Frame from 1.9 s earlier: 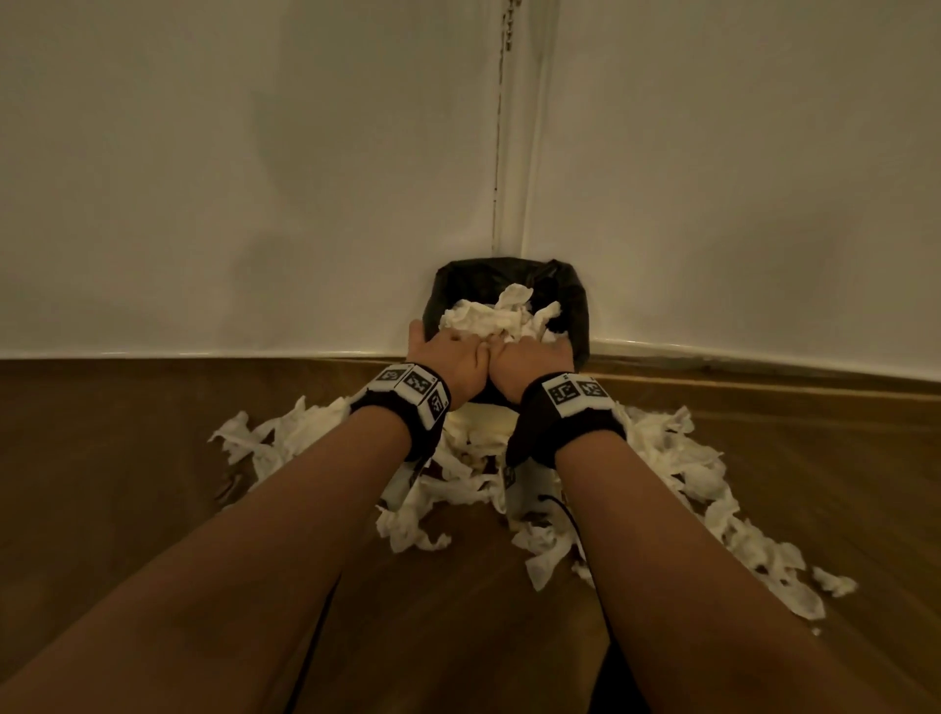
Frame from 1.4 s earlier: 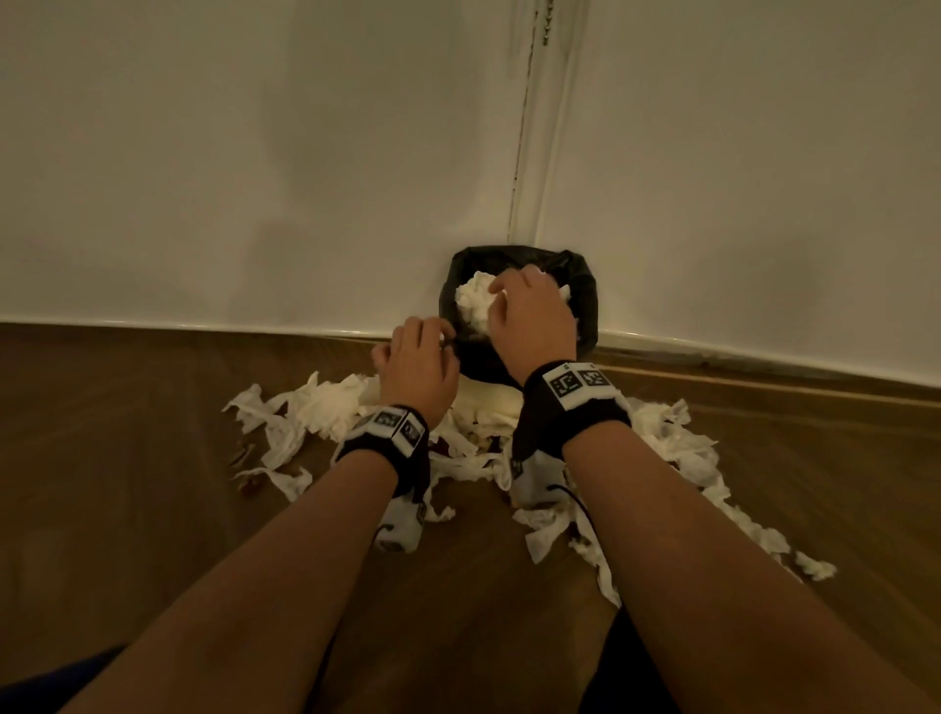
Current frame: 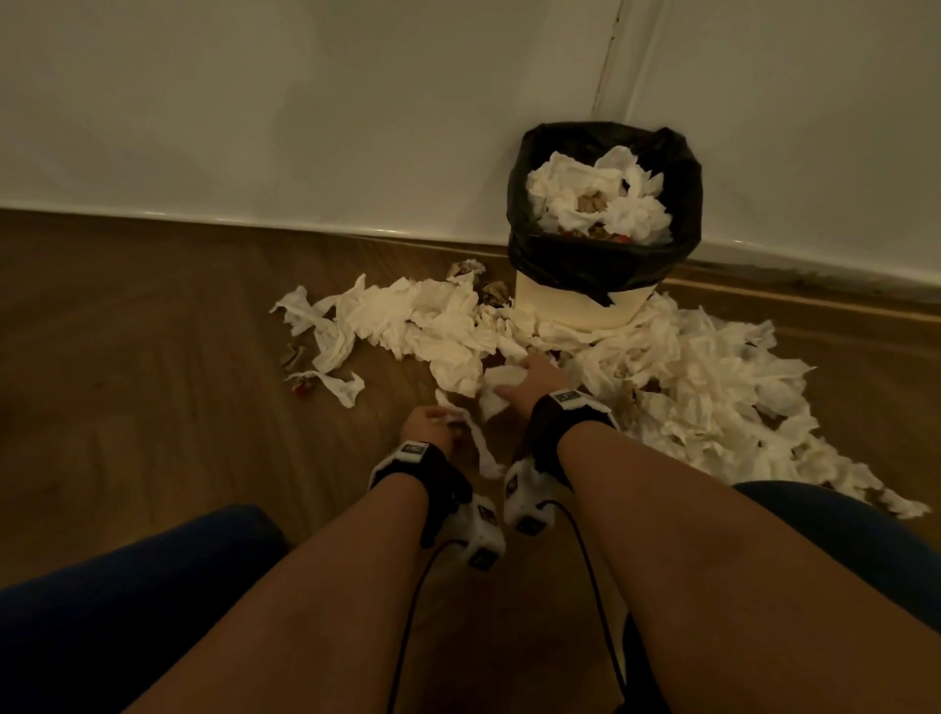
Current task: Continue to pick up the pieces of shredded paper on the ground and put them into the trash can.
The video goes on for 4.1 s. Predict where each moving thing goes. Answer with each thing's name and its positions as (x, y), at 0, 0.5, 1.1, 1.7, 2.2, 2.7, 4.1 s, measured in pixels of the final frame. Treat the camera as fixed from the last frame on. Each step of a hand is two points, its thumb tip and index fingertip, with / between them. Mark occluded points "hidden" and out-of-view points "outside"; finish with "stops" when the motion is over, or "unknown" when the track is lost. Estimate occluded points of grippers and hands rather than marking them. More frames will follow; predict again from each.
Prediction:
twisted white paper strip: (473, 434) (472, 424) (477, 440) (527, 362) (557, 214) (604, 177) (566, 190)
white tissue scrap: (503, 383) (523, 368) (591, 350) (665, 297) (776, 180) (709, 188) (606, 197)
left hand: (443, 424)/(448, 411) (447, 406)/(430, 399) (493, 441)/(457, 422) (533, 360)/(514, 360) (546, 219)/(530, 194) (551, 172)/(572, 150) (564, 211)/(562, 217)
right hand: (495, 386)/(519, 368) (528, 371)/(535, 368) (585, 325)/(579, 329) (646, 226)/(632, 253) (748, 181)/(743, 150) (723, 185)/(701, 163) (566, 245)/(563, 248)

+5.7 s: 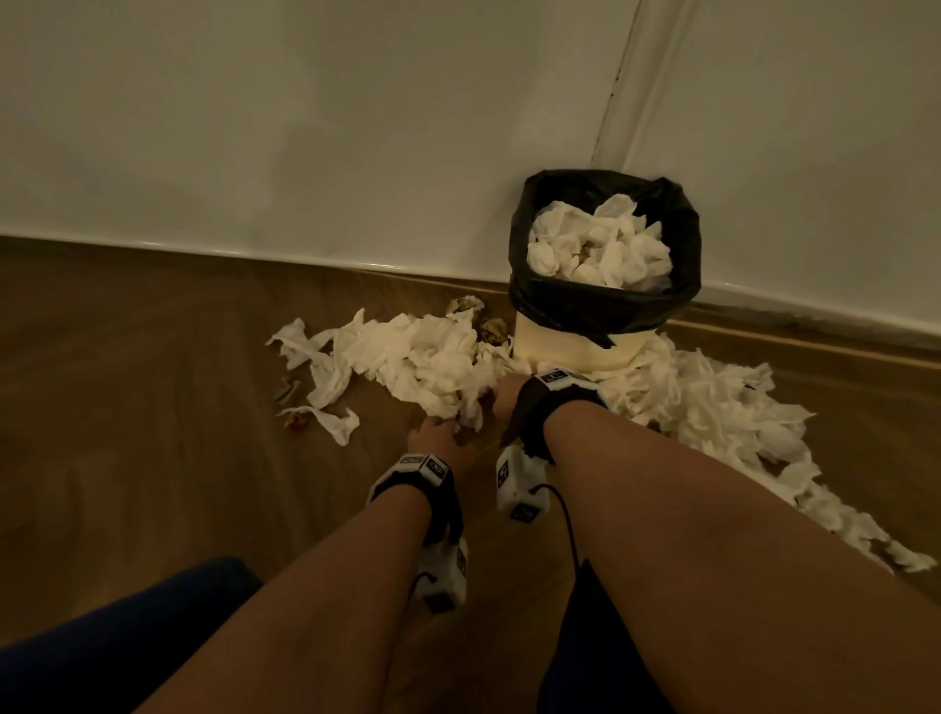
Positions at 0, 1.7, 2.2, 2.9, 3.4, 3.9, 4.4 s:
white shredded paper clump: (459, 408) (462, 365) (587, 240) (562, 242) hidden hidden hidden
white shredded paper clump: (491, 377) (528, 348) (637, 243) (613, 246) hidden hidden hidden
crumpled white tissue strip: hidden hidden hidden hidden hidden (469, 403) (432, 424)
left hand: (474, 441)/(462, 425) (437, 360)/(443, 342) (571, 232)/(573, 218) (585, 294)/(580, 266) (485, 294)/(489, 269) (433, 443)/(422, 417) (398, 426)/(400, 399)
right hand: (494, 409)/(499, 412) (528, 340)/(526, 335) (645, 240)/(636, 237) (597, 261)/(601, 253) (566, 248)/(565, 232) (481, 406)/(481, 402) (434, 432)/(441, 403)

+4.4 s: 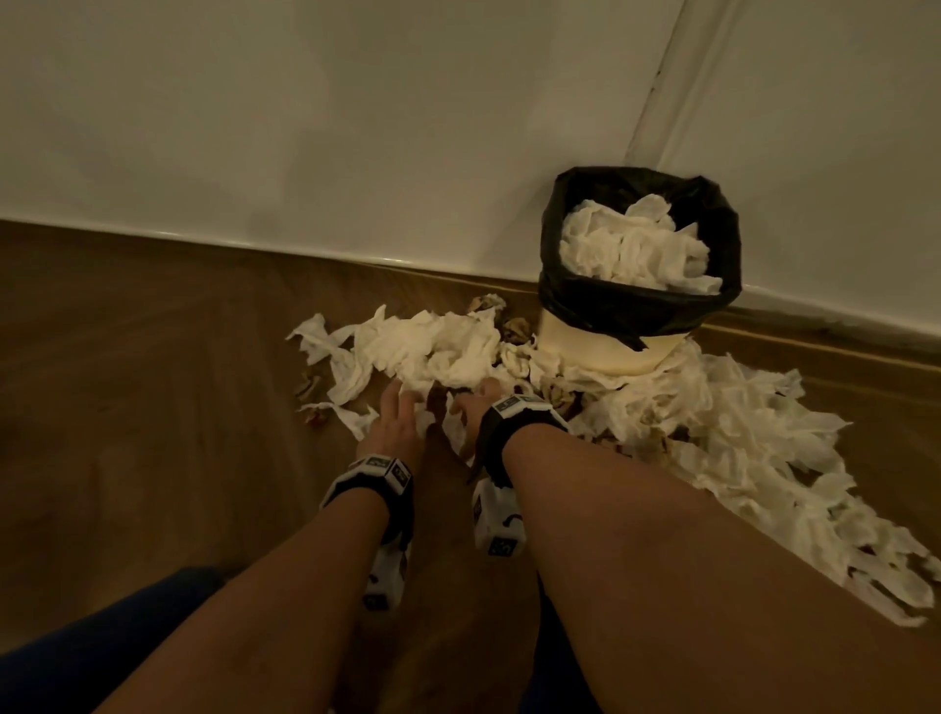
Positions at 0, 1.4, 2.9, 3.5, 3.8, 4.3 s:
torn white tissue piece: (416, 408) (441, 400) (736, 154) (697, 143) (679, 207) (610, 224)
crumpled white tissue strip: (454, 424) (528, 385) outside (799, 193) (730, 215) (650, 225)
left hand: (419, 425)/(421, 398) (444, 422)/(447, 401) (703, 148)/(718, 136) (654, 146)/(667, 127) (653, 197)/(661, 198) (618, 278)/(609, 273)
right hand: (458, 432)/(463, 403) (521, 381)/(539, 364) outside (824, 200)/(779, 207) (733, 215)/(743, 212) (643, 256)/(657, 241)

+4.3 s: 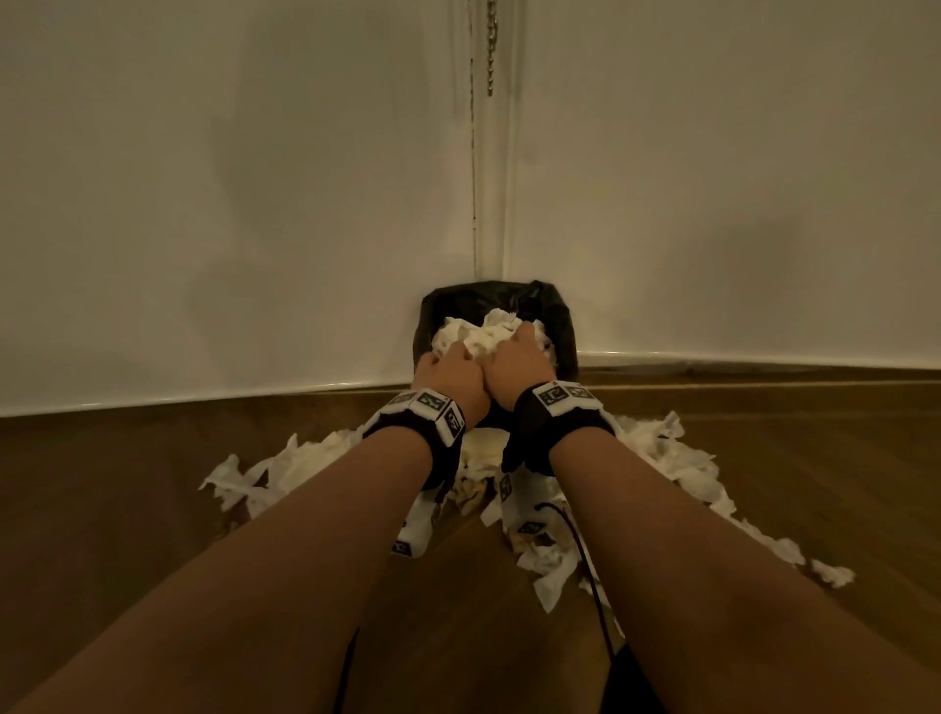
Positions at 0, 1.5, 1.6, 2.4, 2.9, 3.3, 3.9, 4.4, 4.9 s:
forked white paper scrap: hidden hidden hidden (230, 561) (234, 575) (283, 545) (363, 462) (461, 361) (470, 336)
small white tissue wad: (398, 536) (398, 536) (398, 536) (398, 536) hidden hidden hidden (549, 349) (534, 350)
right hand: (498, 357)/(512, 340) (209, 510)/(220, 484) unknown

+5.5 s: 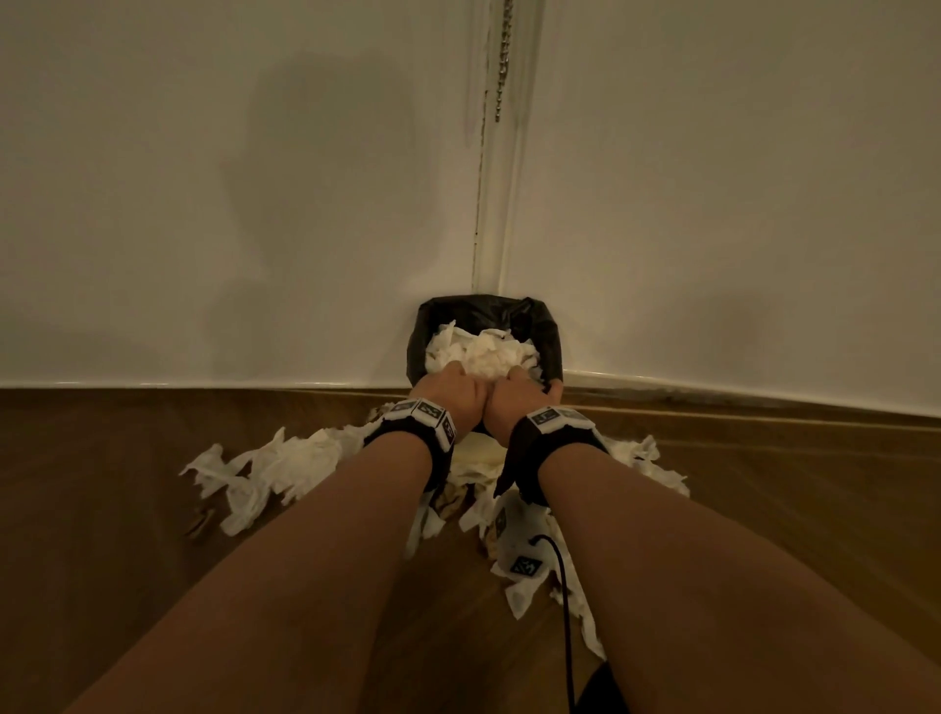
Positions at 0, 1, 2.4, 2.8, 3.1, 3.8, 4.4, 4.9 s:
curled white paper strip: (402, 516) (402, 516) (382, 541) (357, 470) (386, 402) (470, 365) (469, 375) hidden
crumpled brown paper: (453, 498) (453, 498) (415, 508) (403, 426) (467, 358) (544, 343) (499, 373) (499, 374)
left hand: (474, 390)/(469, 383) (356, 446)/(366, 429) (375, 538)/(377, 528) (370, 476)/(367, 472) (381, 394)/(388, 388) (503, 397)/(489, 373) (461, 367)/(466, 373) (482, 376)/(475, 368)
right hand: (486, 404)/(487, 395) (394, 411)/(408, 429) (407, 520)/(420, 504) (416, 446)/(406, 430) (487, 369)/(469, 355) (535, 389)/(530, 347) (485, 421)/(491, 385) (485, 407)/(491, 386)

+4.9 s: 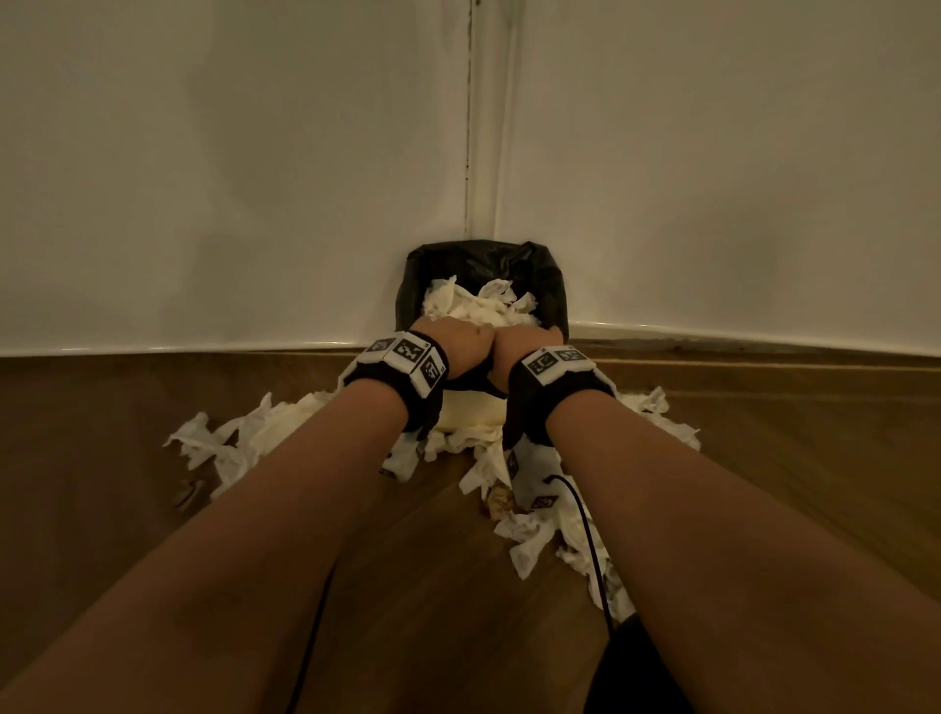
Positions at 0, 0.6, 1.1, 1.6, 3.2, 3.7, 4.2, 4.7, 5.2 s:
crumpled white tissue piece: (231, 464) (231, 464) (231, 464) (225, 470) (248, 505) (294, 441) (355, 356) (440, 237) (461, 274)
ragged white tissue piece: hidden hidden hidden (255, 429) hidden (386, 339) (539, 258) (584, 292) (543, 268)
left hand: (479, 331)/(471, 322) (439, 359)/(449, 340) (303, 452)/(315, 416) (227, 489)/(216, 449) (242, 516)/(259, 521) (254, 429)/(277, 428) (396, 292)/(401, 251) (457, 244)/(458, 253) (459, 276)/(448, 257)
right hand: (483, 364)/(489, 342) (495, 361)/(497, 325) (334, 351)/(343, 358) (243, 471)/(239, 458) unknown

